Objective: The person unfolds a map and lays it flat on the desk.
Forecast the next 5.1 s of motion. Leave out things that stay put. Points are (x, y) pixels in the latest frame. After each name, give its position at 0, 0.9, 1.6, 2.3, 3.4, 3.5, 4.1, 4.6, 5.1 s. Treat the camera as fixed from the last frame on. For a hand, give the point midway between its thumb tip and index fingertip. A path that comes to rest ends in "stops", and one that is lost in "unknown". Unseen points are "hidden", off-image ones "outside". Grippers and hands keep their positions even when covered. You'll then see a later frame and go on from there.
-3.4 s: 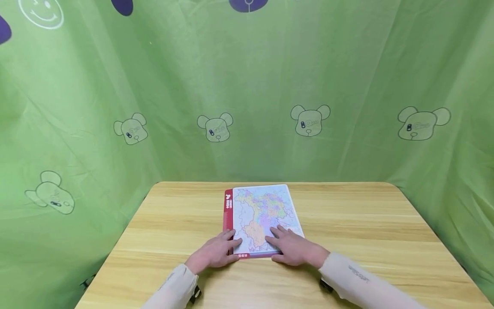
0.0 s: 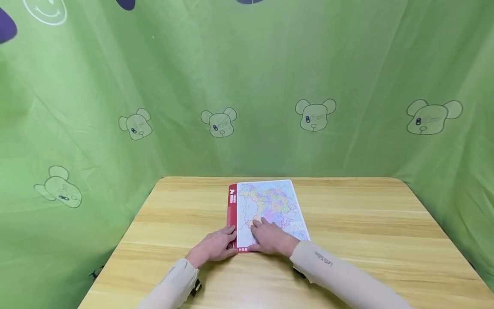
right hand: (261, 236) (256, 238) (257, 238) (258, 234) (270, 224) (272, 223) (282, 216) (287, 215) (293, 213)

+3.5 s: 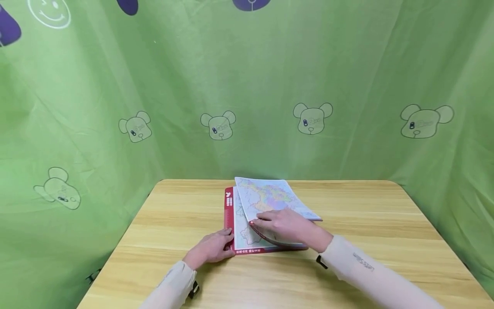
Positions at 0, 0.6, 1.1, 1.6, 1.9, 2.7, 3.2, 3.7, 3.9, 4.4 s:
left hand: (247, 242) (244, 241) (242, 240) (239, 241) (237, 240) (234, 242) (235, 242) (231, 242) stops
right hand: (271, 224) (281, 217) (286, 216) (291, 214) (293, 214) (297, 212) (302, 214) (307, 215) (310, 214) (315, 215)

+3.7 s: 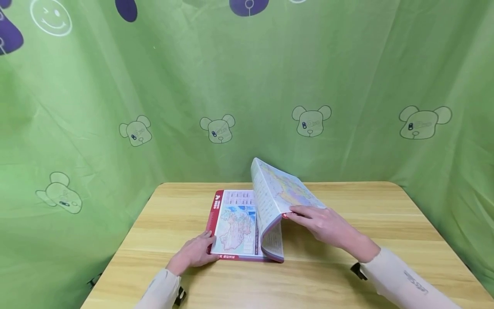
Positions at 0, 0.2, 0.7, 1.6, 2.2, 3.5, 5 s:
colorful folding map with red border: (267, 213) (268, 213) (271, 212) (273, 210) (274, 209) (279, 211) (286, 215)
left hand: (231, 245) (231, 245) (230, 246) (224, 246) (217, 245) (206, 243) (206, 244)
right hand: (305, 217) (308, 217) (313, 217) (326, 219) (330, 221) (341, 225) (350, 233)

